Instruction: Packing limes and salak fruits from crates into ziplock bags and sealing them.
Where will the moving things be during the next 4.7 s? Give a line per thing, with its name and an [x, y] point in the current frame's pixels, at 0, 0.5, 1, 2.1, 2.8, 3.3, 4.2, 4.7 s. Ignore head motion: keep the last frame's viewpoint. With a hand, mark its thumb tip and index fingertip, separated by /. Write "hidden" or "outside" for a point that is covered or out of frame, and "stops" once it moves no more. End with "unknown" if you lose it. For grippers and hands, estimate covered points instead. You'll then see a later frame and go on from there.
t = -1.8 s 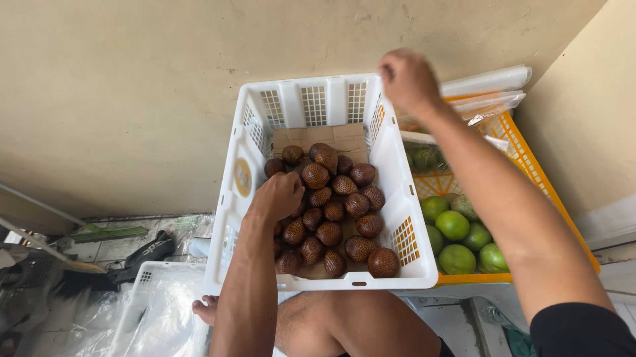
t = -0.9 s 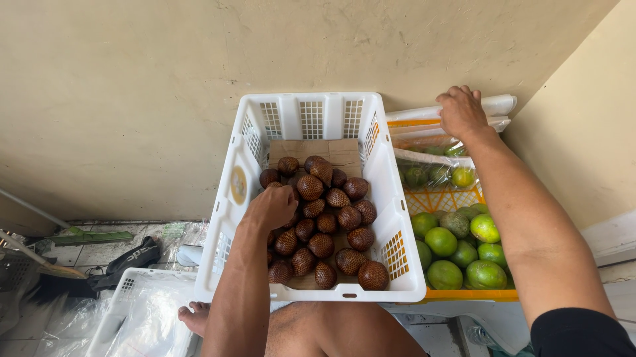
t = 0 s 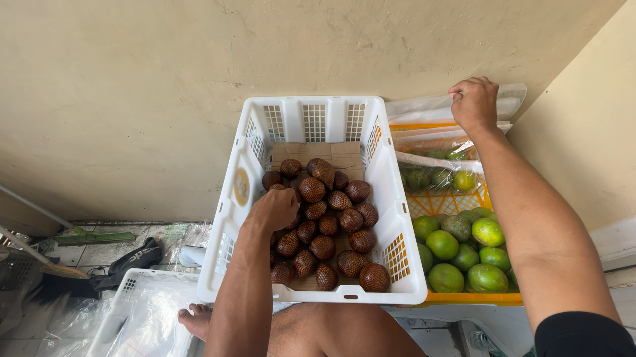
clear ziplock bag: [453, 106] [481, 62] [305, 101] [286, 152] [297, 165] [294, 166] [271, 155] [279, 135]
left hand: [293, 198]/[290, 210] [294, 202]/[289, 209] [297, 171]/[293, 170] [276, 153]/[274, 163] [245, 157]/[233, 150] [243, 162]/[244, 155] [204, 159]/[211, 153] [225, 160]/[220, 155]
right hand: [455, 95]/[451, 95] [514, 17]/[505, 20] [387, 31]/[379, 31] [288, 168]/[279, 153] [307, 148]/[293, 145] [304, 139]/[299, 136] [333, 132]/[336, 123] [350, 118]/[346, 113]

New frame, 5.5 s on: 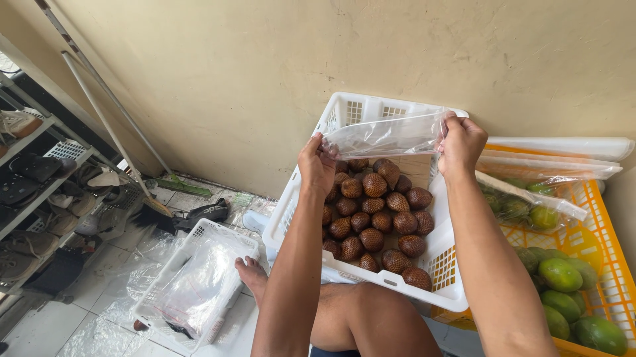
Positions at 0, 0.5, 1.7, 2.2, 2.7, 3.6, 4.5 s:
clear ziplock bag: [384, 136] [392, 146] [388, 131] [381, 134] [378, 130] [371, 130] [404, 136]
left hand: [321, 137]/[322, 136] [326, 137]/[322, 144] [314, 141]/[314, 135] [302, 142]/[305, 140] [299, 142]/[298, 139] [297, 137]/[293, 132] [328, 146]/[333, 133]
right hand: [448, 114]/[444, 122] [461, 119]/[465, 130] [459, 133]/[462, 129] [450, 124]/[454, 128] [436, 122]/[449, 129] [444, 128]/[452, 130] [480, 133]/[484, 121]

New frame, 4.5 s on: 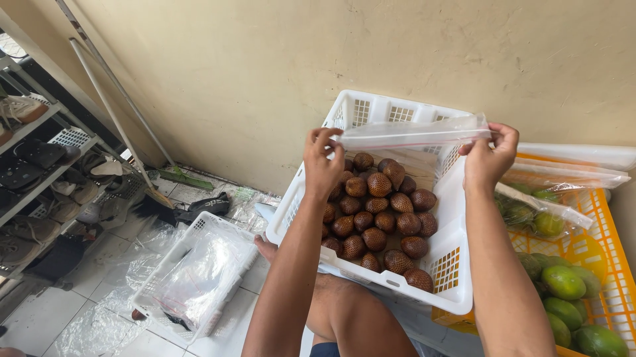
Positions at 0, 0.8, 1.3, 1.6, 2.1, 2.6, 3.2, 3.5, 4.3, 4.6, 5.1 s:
clear ziplock bag: [412, 137] [425, 154] [427, 153] [426, 153] [427, 155] [424, 155] [412, 143] [400, 142] [379, 137] [386, 135] [394, 133]
left hand: [336, 144]/[342, 131] [374, 182]/[366, 192] [371, 183]/[371, 179] [369, 177]/[370, 178] [367, 173]/[363, 185] [364, 177]/[360, 183] [344, 153]/[342, 145] [330, 147]/[328, 142] [308, 144]/[304, 139] [317, 142]/[314, 136] [326, 141]/[326, 137]
right hand: [490, 137]/[494, 125] [493, 150]/[500, 137] [498, 145]/[503, 136] [497, 145]/[501, 135] [500, 140]/[503, 135] [498, 136]/[501, 134] [480, 141]/[484, 133] [464, 137]/[474, 127] [439, 142]/[444, 133] [454, 136]/[455, 129] [459, 141]/[463, 131]

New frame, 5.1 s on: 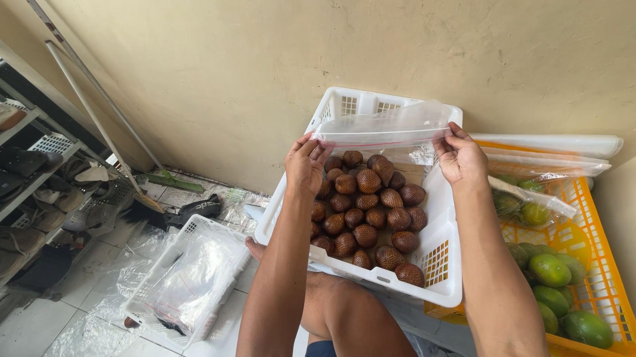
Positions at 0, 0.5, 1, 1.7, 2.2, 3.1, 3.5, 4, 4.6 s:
clear ziplock bag: [383, 128] [387, 146] [380, 139] [372, 135] [373, 128] [383, 144] [377, 138] stops
left hand: [315, 138]/[315, 134] [322, 136]/[319, 143] [328, 140]/[323, 136] [302, 139]/[294, 129] [303, 138]/[299, 132] [315, 141]/[311, 141] [321, 141]/[319, 137] [312, 146]/[310, 134] [303, 141]/[304, 136]
right hand: [448, 134]/[451, 124] [457, 126]/[461, 139] [437, 138]/[440, 130] [437, 132]/[443, 123] [447, 121]/[449, 114] [455, 130]/[456, 134] [440, 131]/[442, 130] [452, 135]/[453, 120] [449, 130]/[441, 119]

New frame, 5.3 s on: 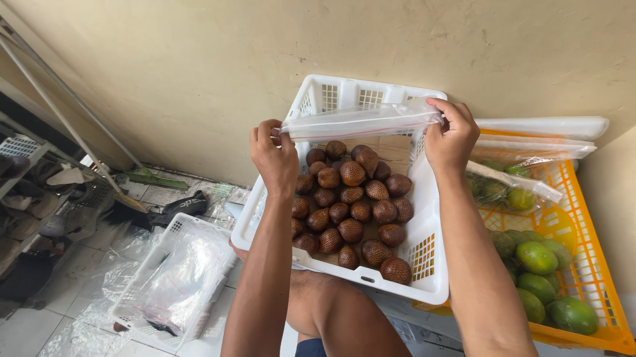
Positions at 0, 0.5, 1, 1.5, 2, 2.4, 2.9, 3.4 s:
clear ziplock bag: [360, 123] [359, 127] [352, 131] [358, 131] [360, 142] [360, 143] [360, 150] [358, 151]
left hand: [279, 135]/[279, 125] [281, 136]/[278, 130] [278, 135]/[275, 130] [283, 138]/[277, 123] [332, 148]/[346, 129] [332, 146]/[342, 136] [322, 144]/[330, 135] [323, 144]/[331, 138]
right hand: [443, 113]/[433, 98] [439, 121]/[429, 111] [423, 120]/[417, 113] [428, 119]/[424, 110] [420, 119]/[413, 111] [420, 121]/[411, 113] [406, 145]/[401, 116] [380, 150]/[377, 125]

